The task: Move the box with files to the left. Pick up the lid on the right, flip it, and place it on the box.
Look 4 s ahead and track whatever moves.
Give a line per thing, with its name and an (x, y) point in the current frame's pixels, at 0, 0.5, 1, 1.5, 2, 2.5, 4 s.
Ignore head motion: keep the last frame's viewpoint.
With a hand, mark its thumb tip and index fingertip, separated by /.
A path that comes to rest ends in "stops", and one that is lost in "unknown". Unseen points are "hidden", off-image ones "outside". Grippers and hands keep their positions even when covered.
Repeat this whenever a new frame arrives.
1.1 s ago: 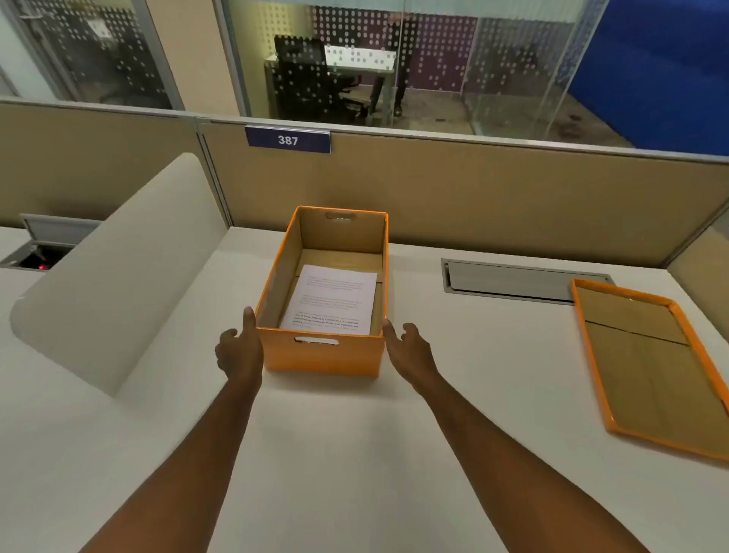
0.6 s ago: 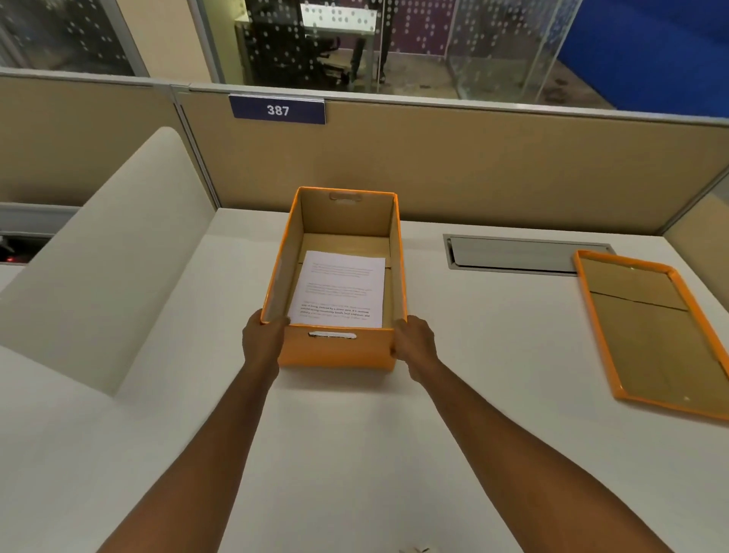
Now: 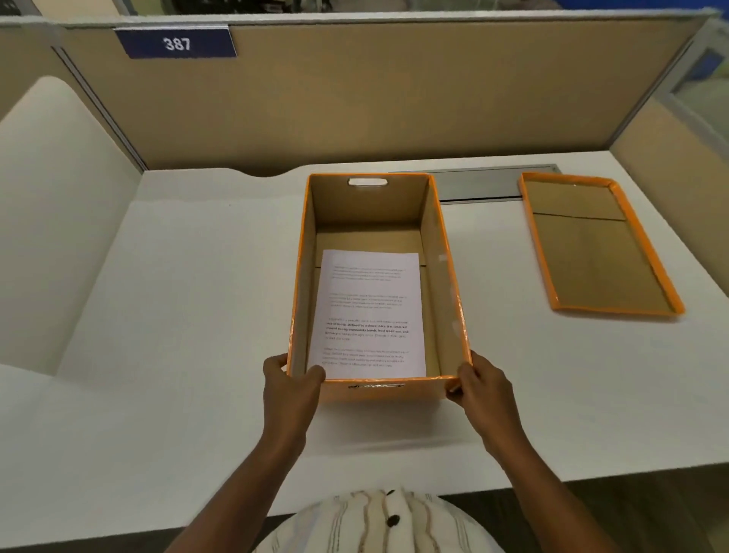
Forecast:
orange cardboard box: (374, 291) (374, 308) (343, 299) stops
orange box lid: (595, 243) (595, 243) (595, 243) (586, 249) (588, 248) (607, 232) (396, 281)
left hand: (316, 369)/(293, 354) (343, 357)/(296, 350) (566, 271)/(541, 282) (566, 275)/(547, 282) (567, 288)/(544, 288) (568, 268)/(547, 269) (341, 307)/(307, 272)
right hand: (464, 369)/(451, 381) (477, 367)/(465, 367) (568, 309)/(572, 313) (668, 292)/(691, 298) (656, 302)/(683, 304) (705, 266)/(699, 269) (467, 312)/(466, 318)

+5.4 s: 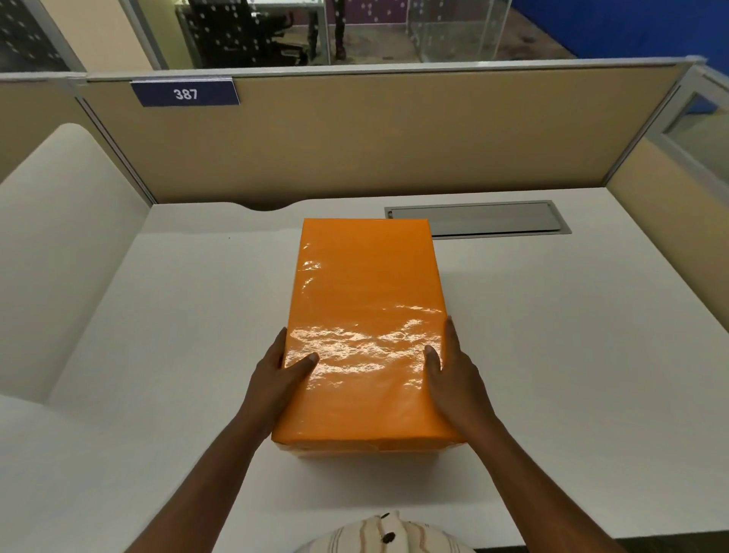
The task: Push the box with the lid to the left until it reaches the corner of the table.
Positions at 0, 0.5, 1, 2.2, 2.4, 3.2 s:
orange cardboard box: (367, 452) (367, 452) (392, 452) (170, 305) (159, 304) (148, 297)
orange box lid: (367, 325) (367, 325) (363, 325) (140, 204) (137, 207) (136, 211)
left hand: (313, 349)/(296, 323) (309, 351)/(293, 329) (289, 405)/(271, 371) (79, 267)/(67, 257) (75, 268)/(64, 257) (142, 313)/(127, 317)
right hand: (428, 347)/(447, 320) (426, 351)/(443, 318) (466, 387)/(456, 358) (188, 248)/(219, 226) (177, 247)/(211, 228) (265, 266)/(290, 263)

